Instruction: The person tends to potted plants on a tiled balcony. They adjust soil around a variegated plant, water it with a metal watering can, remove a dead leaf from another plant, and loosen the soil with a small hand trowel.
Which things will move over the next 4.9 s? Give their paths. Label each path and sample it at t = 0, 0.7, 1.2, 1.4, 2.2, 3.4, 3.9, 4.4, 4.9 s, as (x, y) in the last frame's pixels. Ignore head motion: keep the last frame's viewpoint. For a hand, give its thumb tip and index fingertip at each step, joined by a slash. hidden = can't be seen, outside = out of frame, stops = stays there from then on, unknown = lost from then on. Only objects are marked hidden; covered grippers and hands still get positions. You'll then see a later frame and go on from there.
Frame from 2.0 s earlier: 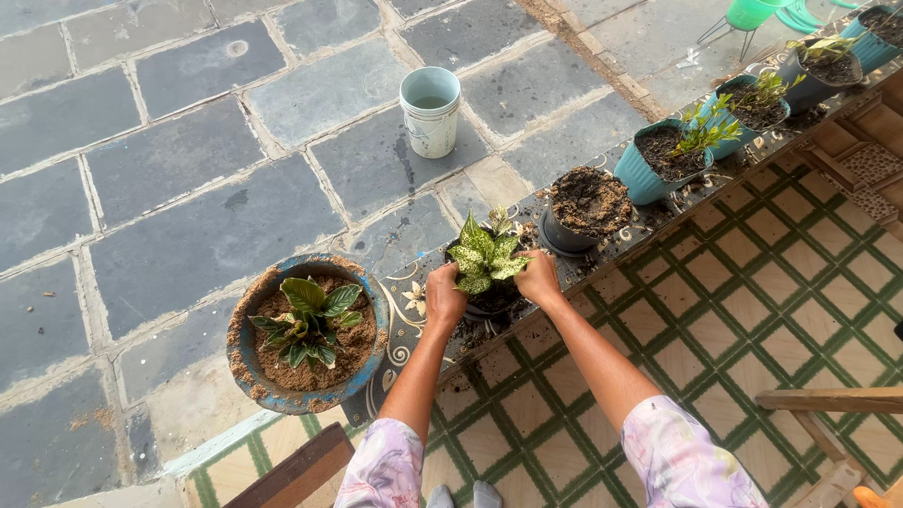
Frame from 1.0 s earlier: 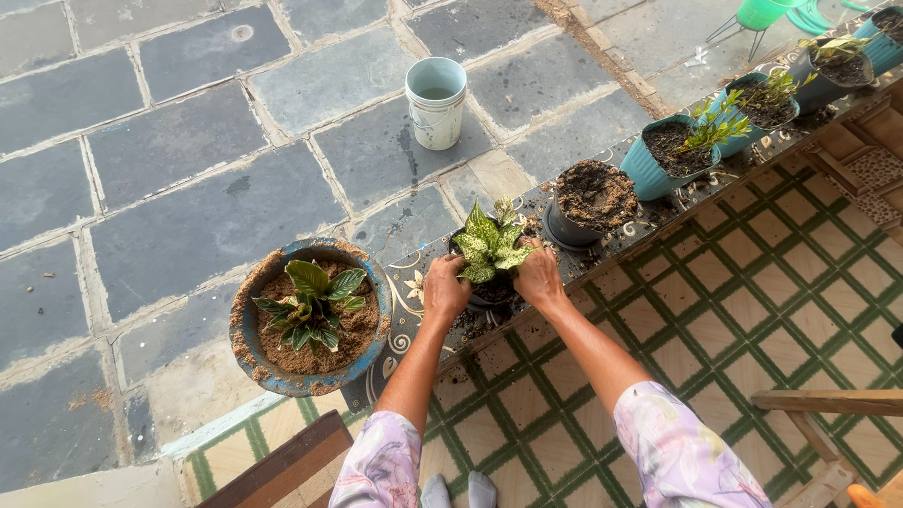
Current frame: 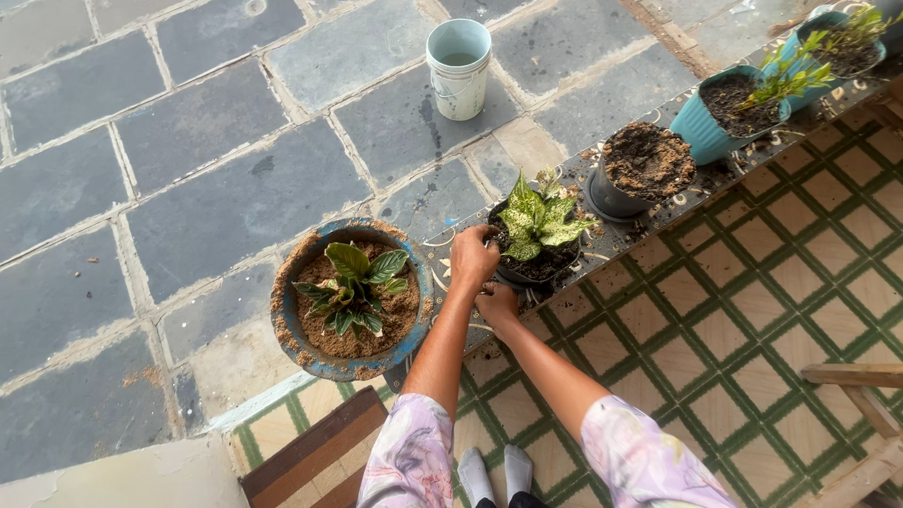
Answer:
left hand: (490, 248)/(495, 230) (503, 258)/(507, 252) (501, 265)/(503, 254) (515, 264)/(511, 252) (500, 264)/(501, 255) (530, 258)/(515, 244) (523, 265)/(510, 248) (479, 268)/(477, 260) (462, 303)/(463, 294)
right hand: (473, 297)/(476, 297) (533, 266)/(543, 258) (541, 265)/(542, 263) (539, 271)/(538, 263) (561, 269)/(560, 268) (552, 259)/(547, 248) (561, 254)/(560, 249) (569, 258)/(564, 251) (586, 276)/(581, 263)

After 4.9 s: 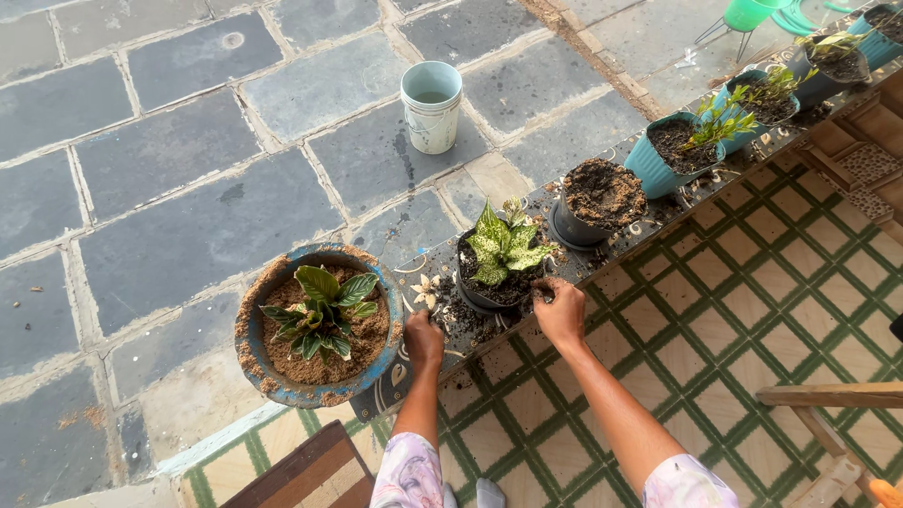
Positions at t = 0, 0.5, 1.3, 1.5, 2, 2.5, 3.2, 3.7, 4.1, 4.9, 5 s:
left hand: (428, 327)/(430, 318) (452, 280)/(449, 273) stops
right hand: (543, 299)/(539, 287) (481, 296)/(487, 294) (468, 294)/(461, 265) (470, 292)/(462, 267) (490, 299)/(484, 287) (529, 265)/(518, 264) (521, 295)/(503, 291) (540, 263)/(543, 262) (530, 273)/(535, 264) (532, 240)/(538, 232) (533, 233)/(533, 229)

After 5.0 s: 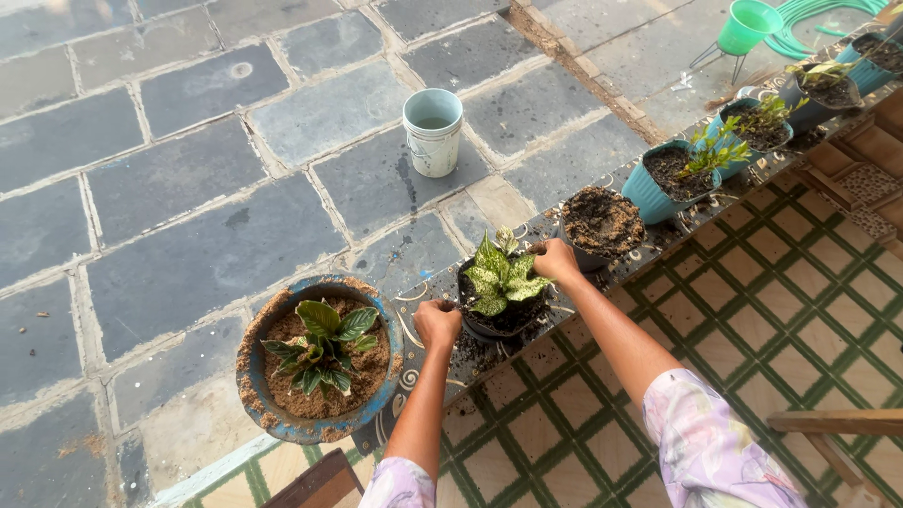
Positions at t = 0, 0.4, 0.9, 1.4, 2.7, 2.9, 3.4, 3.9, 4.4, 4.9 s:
left hand: (449, 315)/(450, 307) (464, 256)/(472, 240) (492, 257)/(494, 252) (514, 300)/(518, 287) (465, 291)/(470, 271) (465, 290)/(471, 268) (471, 309)/(472, 293) (478, 325)/(479, 315) (457, 300)/(460, 287) (469, 251)/(475, 243)
right hand: (538, 263)/(537, 258) (512, 248)/(515, 248) (525, 260)/(519, 252) (527, 252)/(518, 245) (535, 274)/(532, 251) (533, 280)/(519, 255) (538, 299)/(533, 292) (537, 322)/(536, 319) (557, 286)/(550, 268) (502, 248)/(501, 235)

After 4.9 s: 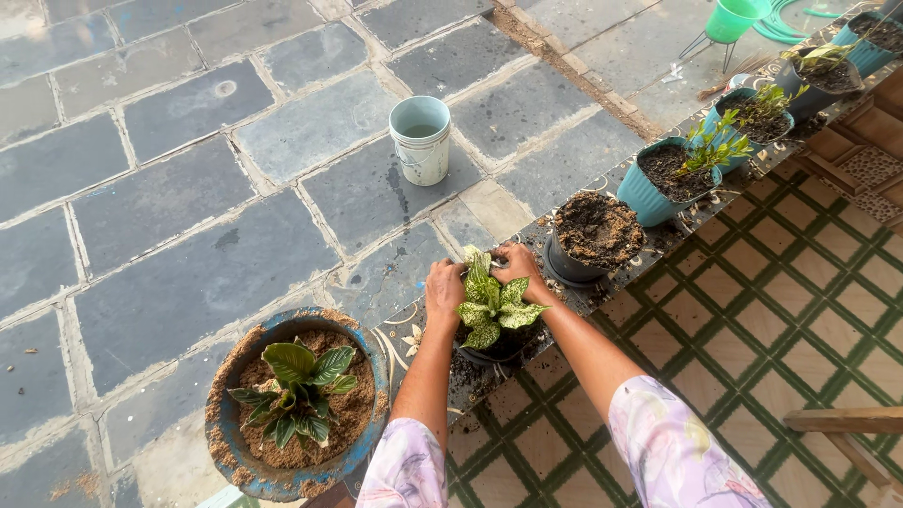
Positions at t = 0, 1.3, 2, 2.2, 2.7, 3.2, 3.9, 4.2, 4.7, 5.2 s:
left hand: (458, 278)/(464, 268) (446, 352)/(449, 348) (473, 366)/(464, 342) (474, 367)/(468, 343) (464, 359)/(465, 337) (459, 361)/(460, 337) (545, 362)/(550, 358) (692, 389)/(695, 380) outside outside
right hand: (494, 271)/(493, 257) (538, 332)/(543, 338) (537, 328)/(528, 313) (531, 338)/(528, 327) (510, 360)/(499, 358) (525, 344)/(522, 337) (564, 370)/(557, 369) (717, 405)/(708, 389) outside outside

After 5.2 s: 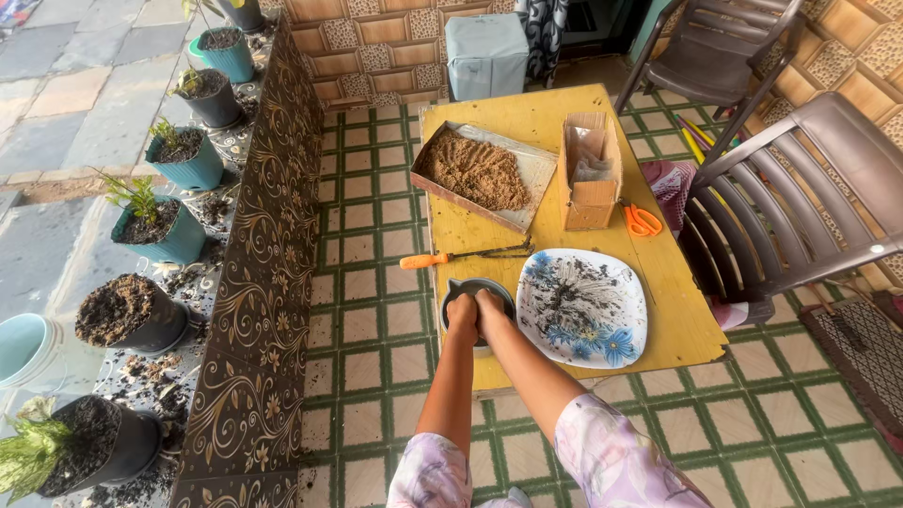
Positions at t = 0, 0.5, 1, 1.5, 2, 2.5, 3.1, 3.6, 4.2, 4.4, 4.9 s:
left hand: (469, 296)/(476, 295) (467, 293)/(475, 293) (476, 282)/(464, 289) (476, 305)/(475, 304) (488, 303)/(486, 308) (479, 283)/(477, 285) (462, 319)/(464, 311) (453, 322)/(456, 317) (480, 310)/(472, 311) (486, 315)/(485, 312) (482, 315)/(482, 306)
right hand: (464, 296)/(458, 296) (479, 290)/(474, 290) (487, 290)/(487, 286) (497, 303)/(491, 302) (499, 297)/(496, 298) (507, 282)/(498, 279) (476, 326)/(474, 324) (473, 324)/(476, 322) (492, 296)/(486, 300) (496, 296)/(494, 297) (498, 291)/(496, 293)

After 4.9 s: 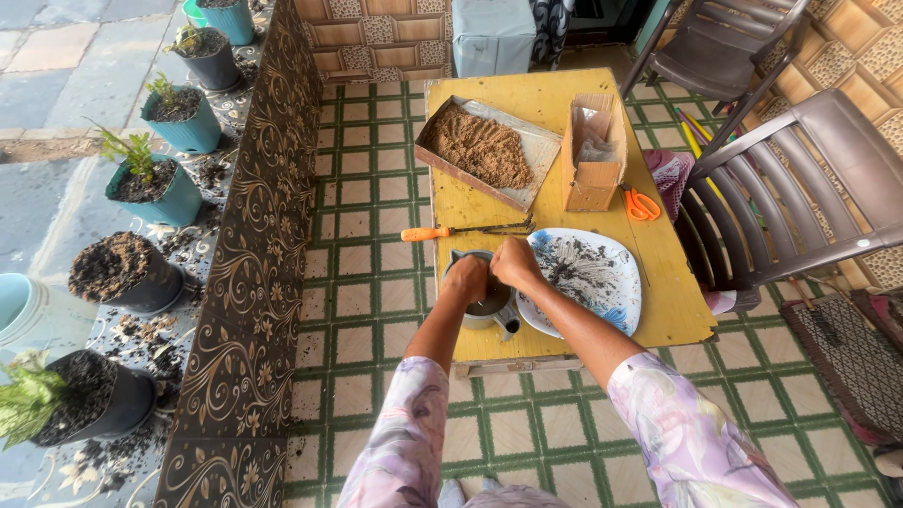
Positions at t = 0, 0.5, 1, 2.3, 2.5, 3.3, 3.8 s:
grey watering jug: (483, 294) (483, 294) (483, 294) (495, 334) (449, 346) (167, 399) (105, 406)
left hand: (481, 289)/(481, 281) (477, 276)/(466, 271) (455, 293)/(454, 294) (463, 364)/(465, 367) (410, 381)/(417, 390) (68, 452)/(97, 449) (19, 458)/(45, 450)
right hand: (497, 265)/(496, 268) (484, 286)/(480, 284) (472, 296)/(472, 298) (518, 356)/(521, 345) (473, 358)/(470, 346) (189, 387)/(183, 387) (112, 389)/(108, 391)

